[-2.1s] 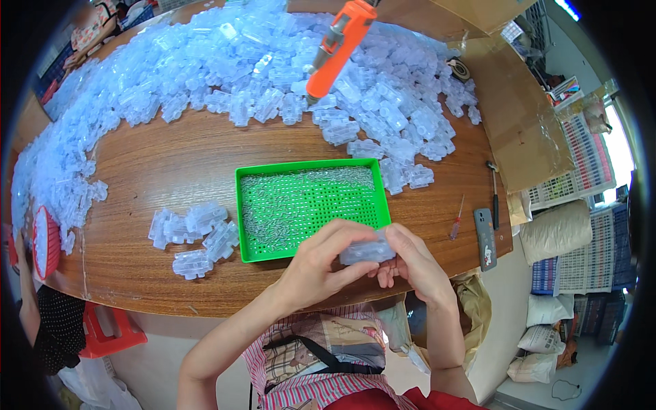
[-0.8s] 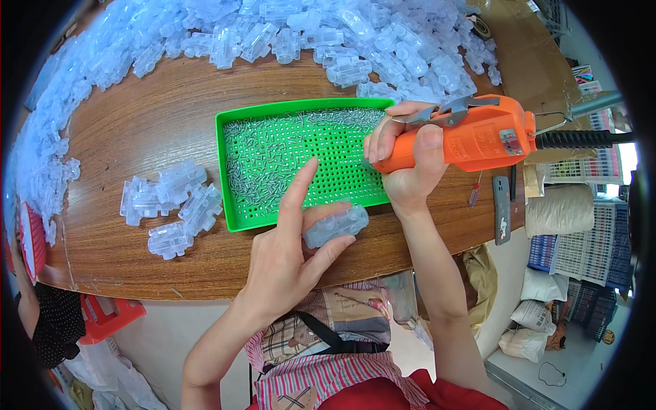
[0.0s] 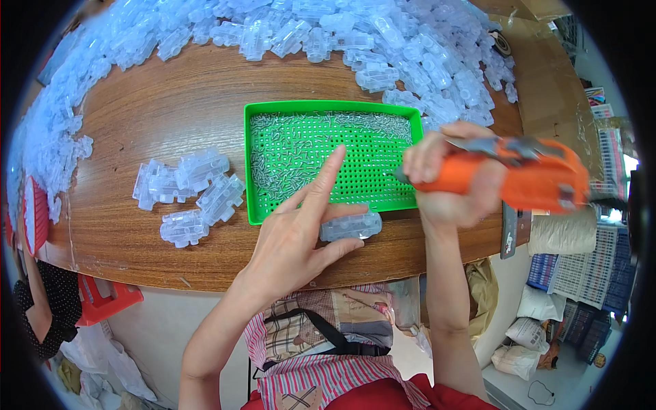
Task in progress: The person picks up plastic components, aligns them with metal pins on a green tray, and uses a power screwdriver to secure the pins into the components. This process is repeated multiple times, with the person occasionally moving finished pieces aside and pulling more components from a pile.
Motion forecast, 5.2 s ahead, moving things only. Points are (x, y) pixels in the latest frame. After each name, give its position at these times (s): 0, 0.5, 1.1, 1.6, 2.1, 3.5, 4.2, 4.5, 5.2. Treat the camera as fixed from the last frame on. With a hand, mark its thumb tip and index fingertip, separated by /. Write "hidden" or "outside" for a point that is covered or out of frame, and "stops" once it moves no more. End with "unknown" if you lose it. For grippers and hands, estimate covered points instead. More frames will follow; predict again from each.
orange power screwdriver: (497, 174) (490, 287) (473, 290) (441, 308) (552, 205) (509, 167) (475, 175) (476, 180) (482, 281)
clear plastic component: (351, 225) (354, 224) (356, 222) (352, 220) (283, 196) (194, 147) stops
clear plastic component: (376, 78) (376, 78) (376, 78) (376, 78) (376, 78) (333, 243) (326, 259) (345, 241) (345, 223)
left hand: (358, 245)/(337, 150) (358, 240)/(340, 153) (359, 236)/(339, 161) (357, 232)/(343, 171) (285, 210)/(268, 140) (310, 231)/(319, 220) (324, 283)/(320, 224) (331, 258)/(338, 200) (340, 239)/(342, 181)
right hand: (509, 179)/(447, 123) (507, 344)/(447, 230) (439, 313)/(429, 239) (443, 360)/(400, 249) (569, 212)/(514, 144) (490, 152)/(461, 131) (455, 169)/(414, 144) (455, 176)/(415, 148) (492, 338)/(427, 225)

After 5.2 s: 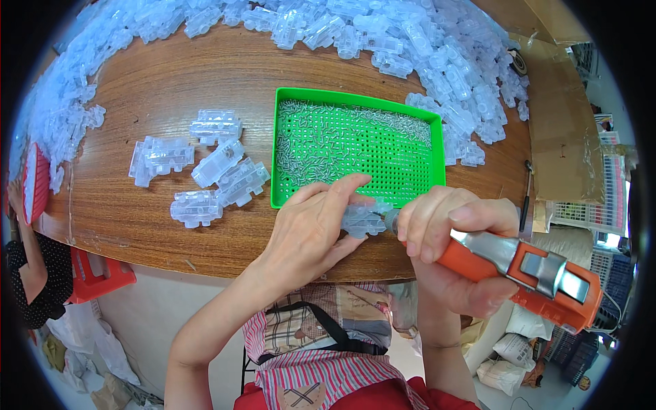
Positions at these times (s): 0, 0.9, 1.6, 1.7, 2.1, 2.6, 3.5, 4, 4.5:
orange power screwdriver: (512, 269) (564, 227) (566, 235) (554, 229) (557, 225) (527, 202) (503, 187) (545, 252) (518, 269)
clear plastic component: (366, 217) (228, 147) hidden hidden hidden (190, 150) stops
clear plastic component: hidden hidden (443, 143) (435, 137) (448, 141) (346, 234) (373, 250) (383, 216) (382, 218)
left hand: (355, 234)/(368, 175) (235, 179)/(225, 124) (428, 151)/(444, 148) (421, 137)/(431, 140) (445, 151)/(453, 141) (348, 267)/(388, 234) (353, 268)/(379, 226) (372, 236)/(383, 185) (375, 239)/(379, 194)
right hand: (511, 327)/(461, 220) (588, 243)/(557, 178) (561, 224)/(540, 187) (547, 211)/(532, 183) (553, 216)/(531, 183) (519, 196)/(482, 159) (488, 181)/(453, 150) (558, 294)/(528, 202) (496, 302)/(477, 227)

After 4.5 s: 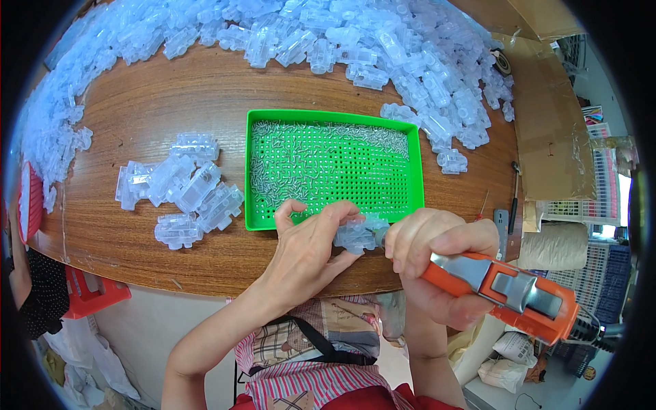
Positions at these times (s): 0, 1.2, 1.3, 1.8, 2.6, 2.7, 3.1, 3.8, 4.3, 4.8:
orange power screwdriver: (490, 288) (545, 241) (545, 245) (545, 238) (481, 193) (482, 192) (511, 222) (491, 294) (478, 312) (542, 245)
clear plastic component: (361, 233) hidden hidden hidden (216, 180) (216, 180) (216, 180) (216, 180) (216, 180) hidden
clear plastic component: (436, 128) (436, 128) (436, 128) (444, 105) (343, 266) (345, 267) (360, 247) (361, 234) (372, 231) (186, 147)
left hand: (354, 254)/(354, 210) (300, 159)/(312, 110) (390, 135)/(406, 105) (455, 111)/(447, 94) (337, 301)/(363, 256) (327, 286)/(362, 258) (349, 273)/(376, 228) (360, 253)/(358, 200) (367, 250)/(365, 208) (190, 165)/(170, 125)
right hand: (466, 322)/(446, 245) (545, 246)/(513, 197) (542, 248)/(512, 200) (544, 245)/(513, 195) (464, 191)/(431, 157) (467, 192)/(429, 157) (517, 234)/(478, 170) (499, 357)/(458, 247) (445, 354)/(425, 250) (563, 263)/(530, 199)

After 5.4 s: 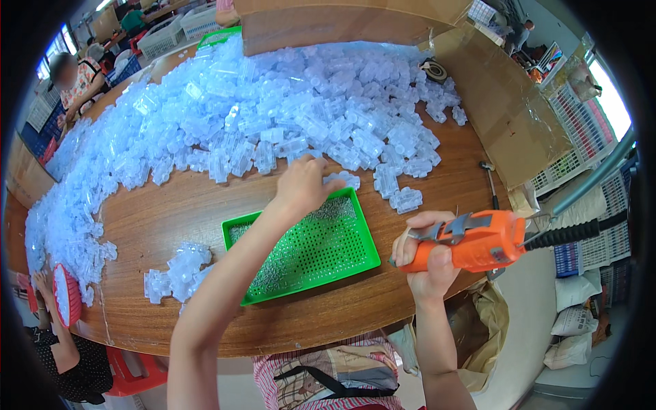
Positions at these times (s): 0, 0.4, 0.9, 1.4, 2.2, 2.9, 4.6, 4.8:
orange power screwdriver: (464, 244) (463, 246) (406, 234) (394, 233) (402, 326) (364, 328) (474, 249) (482, 256)
clear plastic component: (342, 181) (338, 170) (331, 318) (325, 324) (316, 285) (317, 292) hidden hidden
left hand: (338, 183)/(324, 167) (337, 188)/(323, 157) (346, 335)/(325, 311) (328, 338)/(322, 309) (332, 299)/(296, 255) (329, 301)/(303, 268) (329, 165)/(332, 157) (340, 158)/(345, 151)
right hand: (438, 254)/(415, 216) (427, 255)/(411, 221) (378, 244)/(356, 222) (374, 241)/(351, 223) (433, 376)/(372, 296) (368, 369)/(329, 304) (463, 262)/(434, 223) (466, 270)/(440, 225)

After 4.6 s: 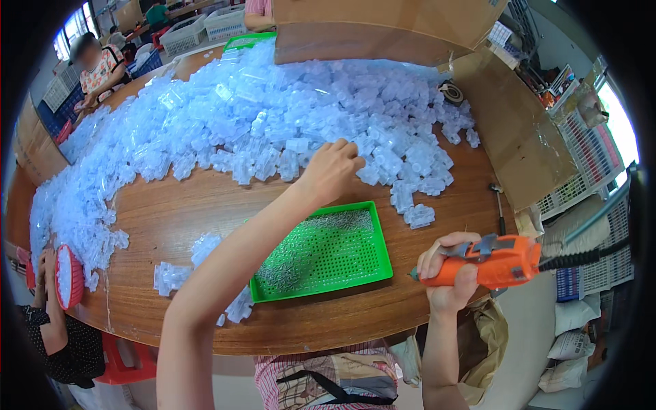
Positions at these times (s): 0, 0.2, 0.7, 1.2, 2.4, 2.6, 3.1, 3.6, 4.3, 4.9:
orange power screwdriver: (482, 262) (489, 268) (464, 253) (425, 242) (446, 281) (441, 290) (376, 324) (364, 313) (369, 308) (419, 205)
clear plastic component: (366, 171) (369, 171) (351, 312) (338, 319) (331, 300) (345, 288) (333, 293) (338, 295) (341, 296) (196, 277)
left hand: (348, 177)/(351, 170) (358, 172)/(363, 165) (341, 308)/(340, 298) (344, 345)/(332, 295) (314, 312)/(326, 280) (338, 303)/(344, 278) (344, 309)/(321, 262) (346, 312)/(325, 266) (351, 306)/(334, 269) (203, 282)/(194, 258)
right hand: (472, 273)/(446, 238) (474, 280)/(452, 240) (446, 265)/(420, 228) (404, 249)/(379, 225) (492, 295)/(436, 242) (498, 309)/(443, 251) (391, 338)/(372, 299) (389, 331)/(367, 292) (424, 334)/(376, 268) (448, 227)/(390, 193)

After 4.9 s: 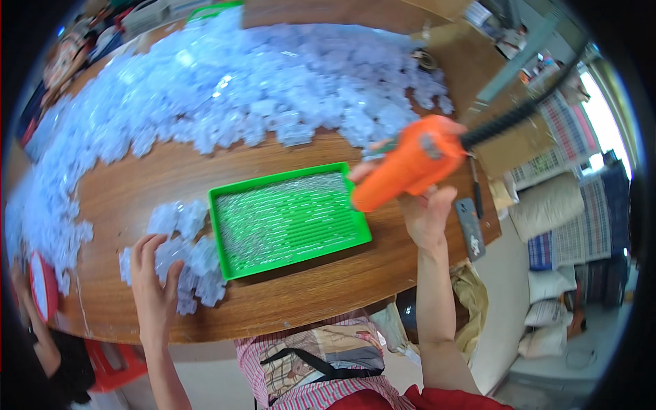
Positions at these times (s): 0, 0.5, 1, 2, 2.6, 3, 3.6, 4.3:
orange power screwdriver: (407, 164) (315, 102) (315, 102) (401, 164) (383, 182) (419, 194) (402, 210) (399, 218)
clear plastic component: (386, 180) (380, 179) (338, 205) (306, 260) (308, 261) (319, 267) stops
left hand: (175, 262)/(163, 236) (322, 174)/(295, 93) (351, 224)/(348, 165) (315, 289)/(290, 230) (322, 281)/(301, 250) (329, 281)/(310, 233) (337, 293)/(306, 238) (335, 291)/(305, 235)
right hand: (443, 186)/(376, 152) (371, 187)/(397, 172) (338, 245)/(353, 164) (350, 174)/(348, 150) (347, 188)/(349, 166) (385, 193)/(383, 167) (403, 212)/(360, 196) (399, 228)/(350, 206)

